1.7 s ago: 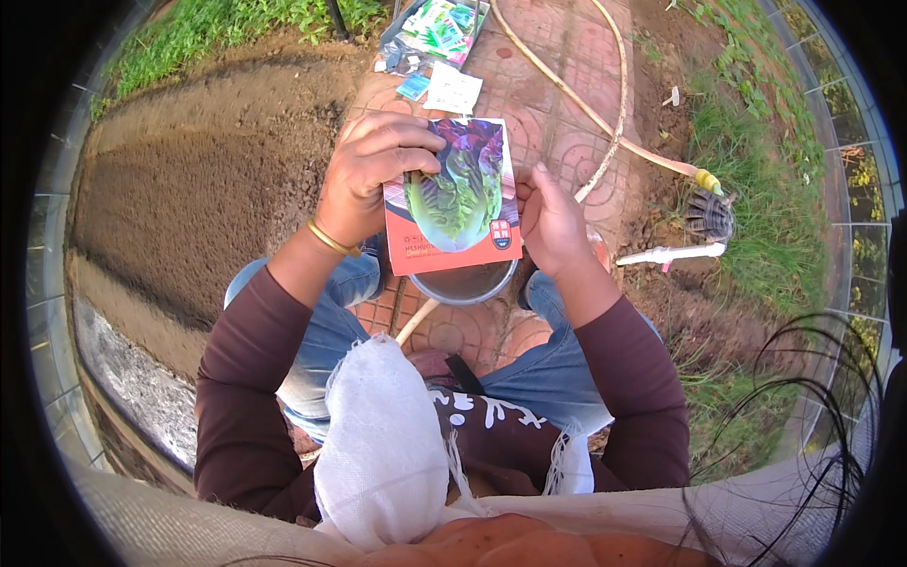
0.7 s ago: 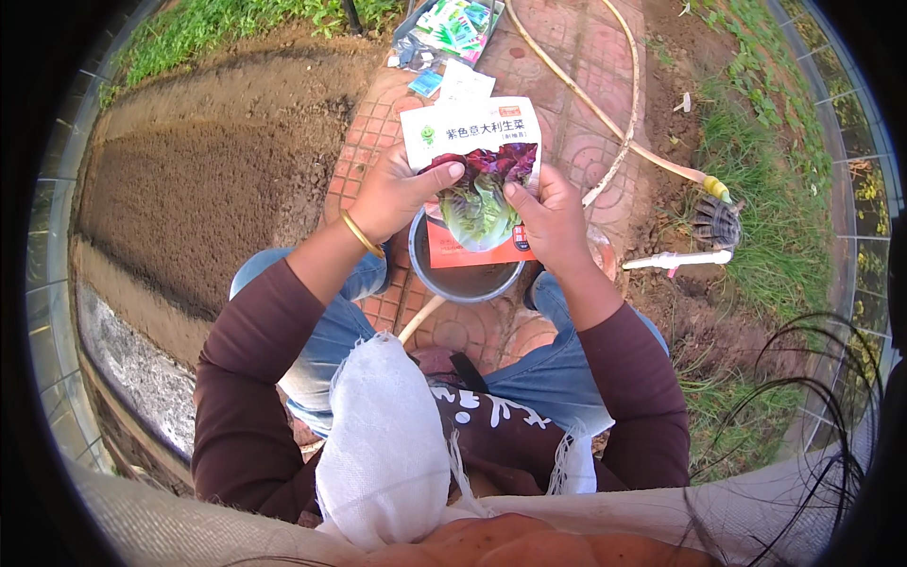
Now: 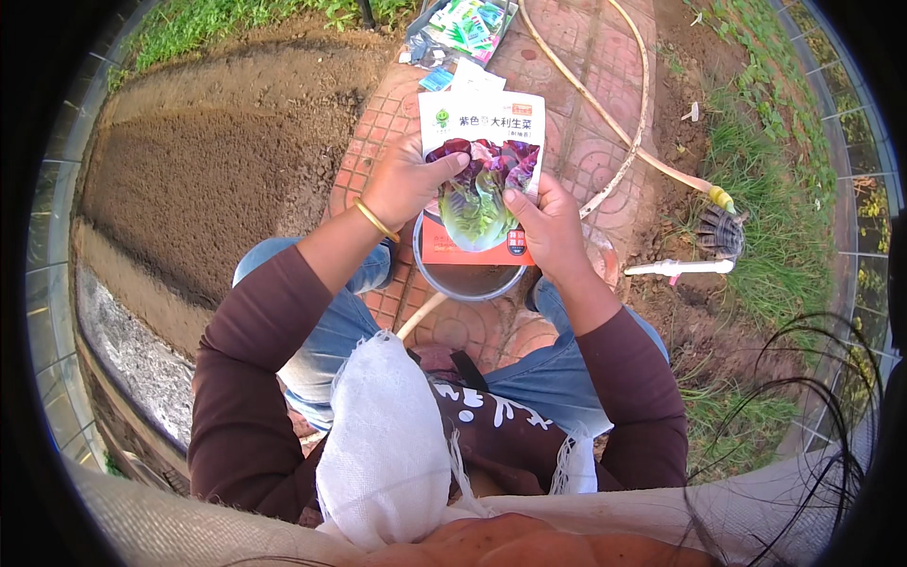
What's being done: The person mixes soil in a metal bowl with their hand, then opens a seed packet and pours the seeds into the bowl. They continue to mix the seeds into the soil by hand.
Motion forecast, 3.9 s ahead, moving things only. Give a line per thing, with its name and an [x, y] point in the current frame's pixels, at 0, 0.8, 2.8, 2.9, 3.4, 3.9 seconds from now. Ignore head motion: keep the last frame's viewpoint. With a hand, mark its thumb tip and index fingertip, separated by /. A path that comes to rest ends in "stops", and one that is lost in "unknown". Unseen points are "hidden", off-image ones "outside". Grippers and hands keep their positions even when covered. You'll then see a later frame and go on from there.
purple lettuce seed packet: [480, 176] [493, 182] [496, 151] [498, 152] [503, 162] [509, 175]
left hand: [465, 157]/[473, 141] [481, 186]/[491, 167] [447, 147]/[471, 130] [447, 147]/[473, 129] [455, 157]/[477, 120] [493, 205]/[502, 175]
right hand: [509, 191]/[503, 178] [535, 166]/[539, 173] [568, 161]/[545, 167] [568, 166]/[542, 175] [551, 172]/[533, 172] [531, 177]/[526, 186]

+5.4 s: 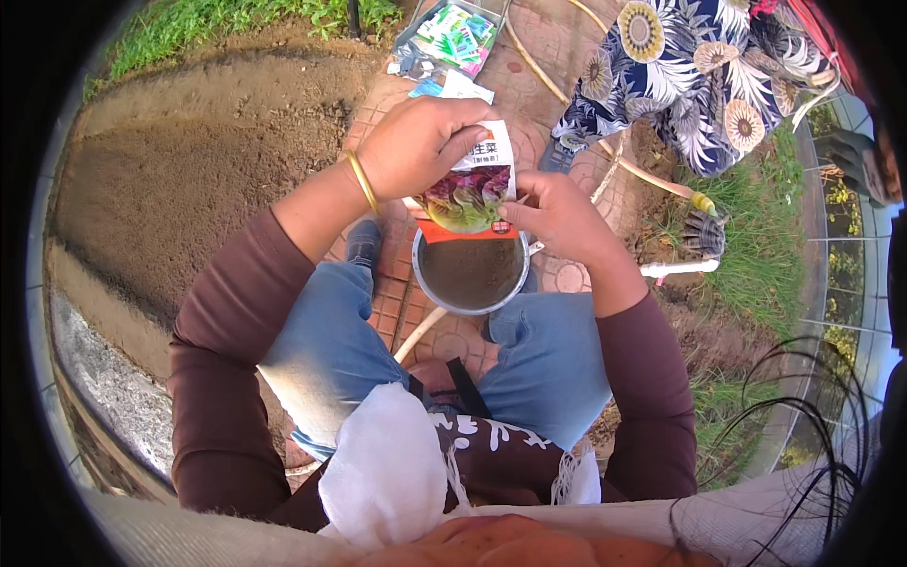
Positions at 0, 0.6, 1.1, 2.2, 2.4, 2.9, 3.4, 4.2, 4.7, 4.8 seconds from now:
purple lettuce seed packet: [469, 181] [486, 82] [487, 120] [496, 92] [525, 80] [576, 102] [577, 122] stops
left hand: [478, 133]/[490, 128] [472, 69]/[480, 53] [469, 81]/[488, 63] [484, 48]/[489, 46] [508, 96]/[510, 90] [529, 116]/[532, 111] [535, 164]/[534, 164] [531, 134]/[534, 130] [511, 124]/[521, 124] [508, 122]/[517, 127]
right hand: [502, 220]/[503, 199] [504, 108]/[498, 109] [492, 104]/[487, 92] [509, 103]/[508, 96] [541, 91]/[536, 85] [627, 99]/[618, 93] [635, 122]/[630, 111] stops

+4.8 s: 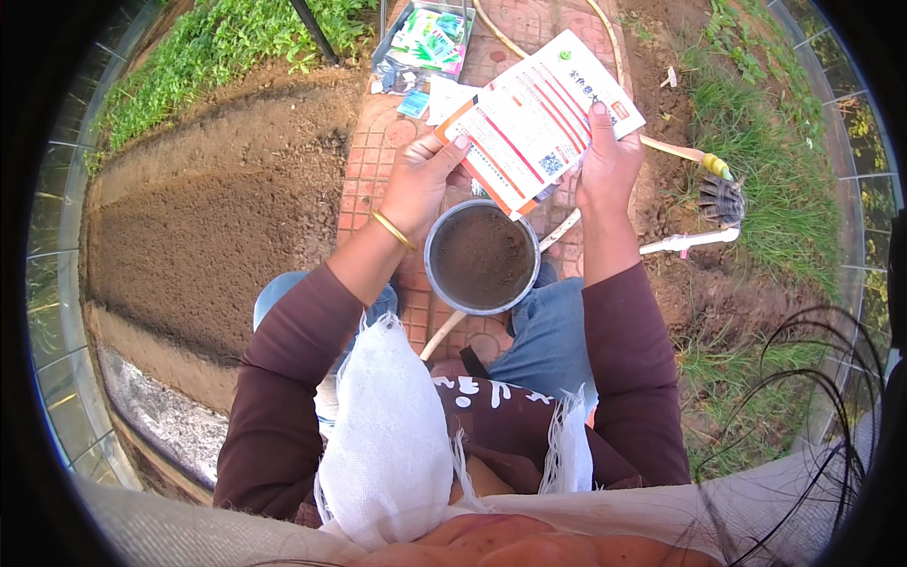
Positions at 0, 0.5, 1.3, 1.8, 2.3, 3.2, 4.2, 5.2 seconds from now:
purple lettuce seed packet: [539, 123] [529, 131] [484, 162] [466, 168] [465, 177] [459, 177] [484, 126] [473, 139]
left hand: [464, 140]/[476, 141] [451, 139]/[462, 142] [461, 147]/[469, 142] [441, 127]/[452, 123] [445, 129]/[461, 131] [440, 125]/[457, 125] [440, 126]/[454, 115] [445, 122]/[436, 109]
right hand: [599, 106]/[599, 91] [584, 107]/[581, 95] [536, 118]/[518, 116] [561, 115]/[511, 117] [556, 122]/[509, 120] [503, 142]/[488, 139] [549, 110]/[533, 102] [502, 134]/[502, 103]

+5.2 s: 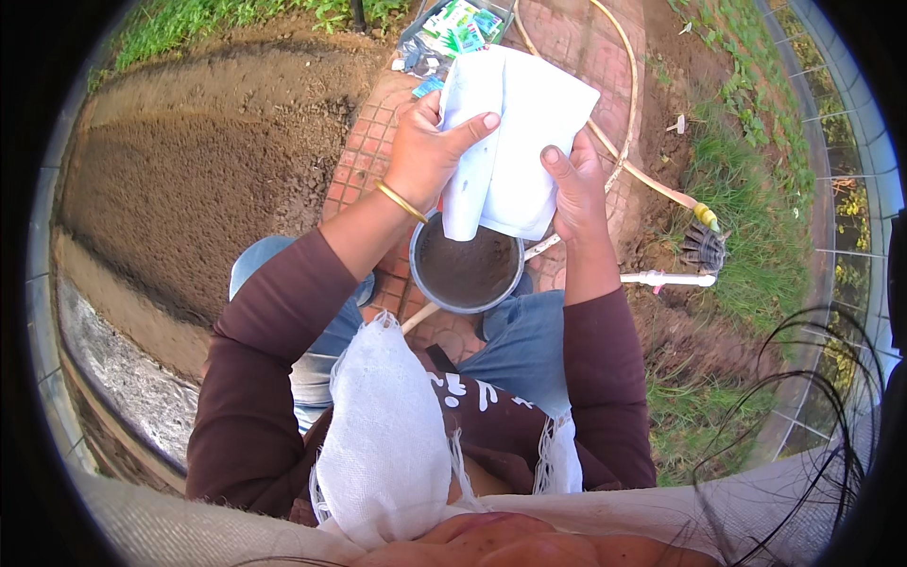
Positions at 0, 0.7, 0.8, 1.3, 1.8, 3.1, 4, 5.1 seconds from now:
purple lettuce seed packet: [513, 142] [526, 135] [522, 133] [498, 185] [487, 176] [489, 161] [498, 142] [464, 148]
left hand: [495, 119]/[484, 103] [502, 141]/[505, 126] [500, 140]/[504, 128] [494, 153]/[485, 125] [481, 116]/[477, 121] [487, 150]/[496, 142] [472, 149]/[490, 124] [448, 145]/[457, 121]
right hand: [546, 146]/[544, 116] [555, 148]/[559, 119] [556, 144]/[584, 116] [531, 150]/[539, 150] [535, 153]/[529, 152] [522, 172]/[528, 148] [507, 174]/[517, 170] [471, 166]/[482, 157]

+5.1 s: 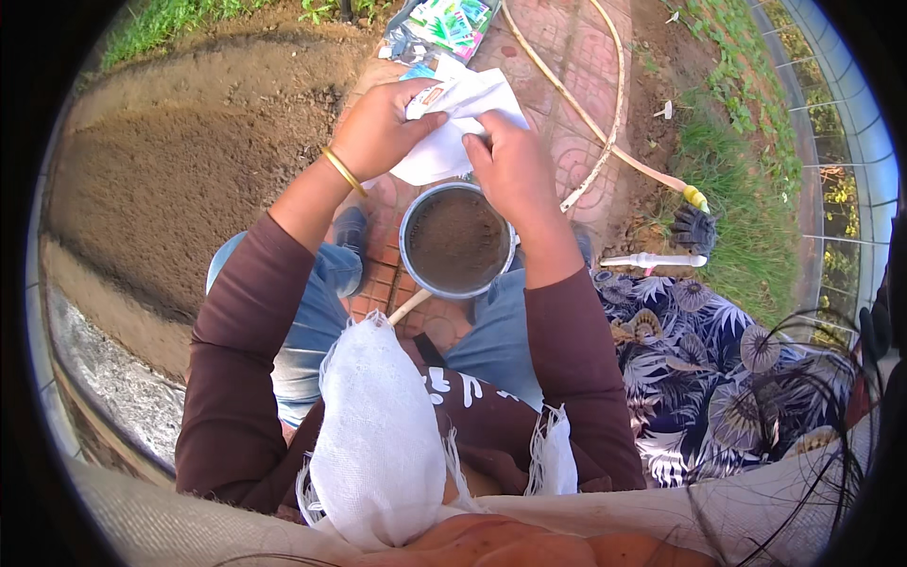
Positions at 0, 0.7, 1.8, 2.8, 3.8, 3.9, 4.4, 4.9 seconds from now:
purple lettuce seed packet: [456, 125] [406, 107] [483, 223] [531, 241] [562, 247] [563, 247] [563, 247] [555, 241]
left hand: [441, 122]/[450, 98] [356, 83]/[364, 72] [433, 243]/[438, 206] [476, 215]/[493, 213] [475, 201]/[513, 200] [475, 202]/[514, 199] [514, 234]/[523, 215] [511, 222]/[521, 211]
right hand: [464, 143]/[474, 134] [454, 157]/[490, 112] [517, 271]/[528, 240] [544, 273]/[551, 245] [558, 278]/[603, 258] [555, 279]/[601, 258] [565, 273]/[601, 249] [559, 267]/[589, 244]

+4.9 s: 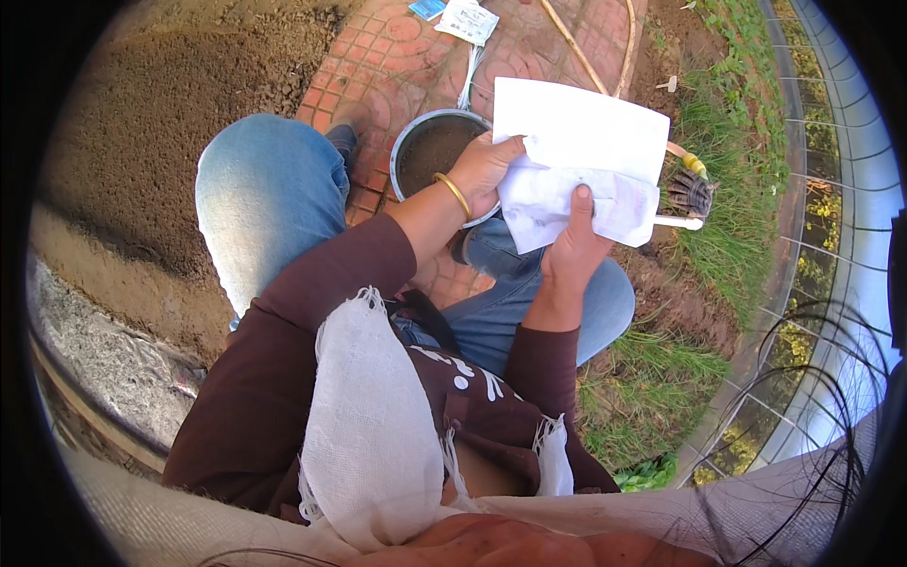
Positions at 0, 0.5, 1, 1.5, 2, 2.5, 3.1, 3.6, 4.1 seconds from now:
purple lettuce seed packet: [580, 163] [577, 162] [579, 163] [577, 161] [589, 167] [579, 162] [583, 162] [571, 167] [557, 166]
left hand: [537, 135]/[543, 131] [542, 156]/[543, 141] [533, 144]/[538, 135] [525, 135]/[534, 123] [536, 159]/[547, 132] [513, 130]/[538, 122] [493, 111]/[537, 112] stops
right hand: [584, 189]/[612, 173] [581, 185]/[605, 171] [581, 183]/[607, 169] [582, 184]/[615, 170] [588, 187]/[632, 177] [582, 189]/[621, 179] [593, 189]/[612, 178] [585, 192]/[595, 181] [563, 197]/[578, 183]

